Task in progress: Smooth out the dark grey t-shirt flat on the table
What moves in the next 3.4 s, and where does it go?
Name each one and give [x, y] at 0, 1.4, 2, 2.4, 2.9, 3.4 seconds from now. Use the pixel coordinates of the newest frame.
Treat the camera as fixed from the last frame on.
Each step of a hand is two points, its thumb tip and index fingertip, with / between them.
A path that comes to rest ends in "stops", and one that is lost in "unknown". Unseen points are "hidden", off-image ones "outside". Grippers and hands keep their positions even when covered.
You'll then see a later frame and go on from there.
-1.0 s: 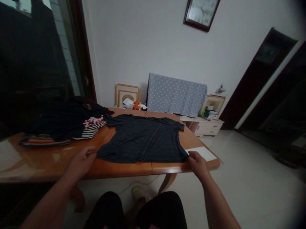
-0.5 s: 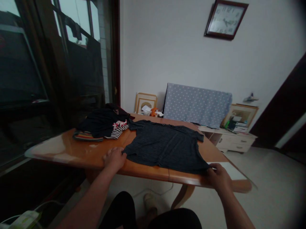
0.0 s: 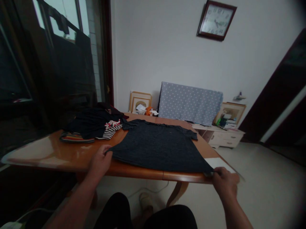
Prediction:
left hand: [110, 151]/[111, 147] [124, 162]/[127, 158] [127, 166]/[128, 167] [128, 156]/[128, 157] [127, 158]/[127, 156] [127, 158]/[127, 155]
right hand: [216, 173]/[215, 171] [167, 175]/[165, 173] [169, 172]/[167, 175] [180, 160]/[178, 158] [195, 164]/[200, 161] [194, 163]/[198, 160]

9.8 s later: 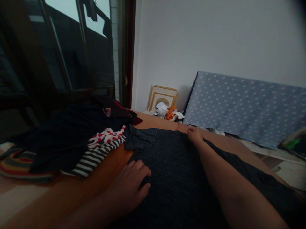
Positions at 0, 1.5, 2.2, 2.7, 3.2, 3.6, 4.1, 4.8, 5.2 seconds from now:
dark grey t-shirt: [178, 181] [179, 189] [185, 190] [183, 188] [181, 189] [177, 191] [182, 205] [192, 210] [194, 219]
left hand: [146, 185]/[150, 179] [147, 184]/[150, 180] [148, 183]/[150, 179] [148, 183]/[151, 180] [147, 185]/[150, 180] [146, 185]/[149, 180] [149, 187]/[149, 180] [149, 192]/[150, 182] outside/[118, 204]
right hand: [185, 130]/[188, 128] [198, 139]/[196, 139] unknown

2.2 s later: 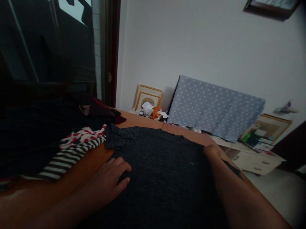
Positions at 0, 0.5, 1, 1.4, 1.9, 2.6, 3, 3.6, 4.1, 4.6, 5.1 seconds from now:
dark grey t-shirt: [162, 181] [162, 181] [160, 182] [156, 183] [160, 195] [167, 197] [168, 204] outside [172, 227] outside outside
left hand: [127, 178]/[130, 175] [127, 179]/[130, 175] [125, 180]/[129, 175] [125, 181]/[128, 175] [127, 182]/[128, 176] [127, 186]/[129, 178] outside/[94, 201] outside outside outside outside

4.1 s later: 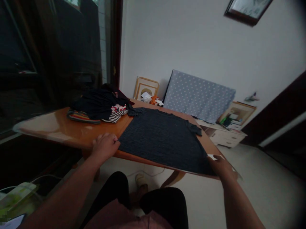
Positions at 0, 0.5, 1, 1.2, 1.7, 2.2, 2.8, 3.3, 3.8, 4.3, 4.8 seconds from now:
left hand: [118, 142]/[116, 143] [119, 141]/[116, 135] [119, 142]/[116, 139] [126, 141]/[127, 139] [128, 145]/[130, 142] [129, 132]/[128, 134] [132, 111]/[133, 111] [135, 111]/[135, 111] [130, 110]/[130, 110] [131, 107]/[129, 106] [132, 102]/[131, 103]
right hand: [209, 157]/[215, 158] [212, 164]/[212, 167] [215, 163]/[217, 163] [205, 155]/[206, 154] [181, 137]/[182, 139] [169, 125]/[168, 128] [168, 127]/[166, 129] stops

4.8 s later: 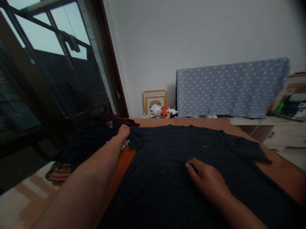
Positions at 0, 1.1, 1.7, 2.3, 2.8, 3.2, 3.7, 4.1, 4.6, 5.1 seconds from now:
left hand: [132, 127]/[131, 129] [140, 140]/[141, 140] [134, 148]/[136, 146] [140, 152]/[140, 151] [143, 144]/[139, 147] [141, 145]/[139, 147] [159, 143]/[159, 138] [163, 141]/[162, 139] [152, 128]/[153, 127] [154, 128]/[154, 126]

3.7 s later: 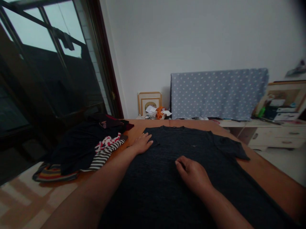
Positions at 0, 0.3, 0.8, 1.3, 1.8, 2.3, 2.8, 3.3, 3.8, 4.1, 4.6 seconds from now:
dark grey t-shirt: [172, 169] [172, 168] [170, 167] [169, 166] [171, 167] [172, 166] [171, 166] [173, 174] [173, 174] [171, 181] [172, 176]
left hand: [152, 143]/[152, 138] [156, 141]/[155, 140] [146, 129]/[147, 128] [148, 129]/[149, 127] [148, 128]/[147, 127] [155, 132]/[152, 133] [161, 135]/[157, 133] [179, 167]/[175, 163] [199, 205]/[184, 176] [196, 198]/[183, 174] [194, 194]/[182, 173]
right hand: [178, 163]/[177, 166] [178, 163]/[176, 167] [177, 163]/[176, 168] [175, 165]/[173, 169] [175, 166]/[174, 170] [176, 164]/[174, 168] [180, 161]/[178, 164] [185, 156]/[183, 158] [220, 146]/[218, 146] [265, 148]/[262, 149] [260, 200]/[255, 199]

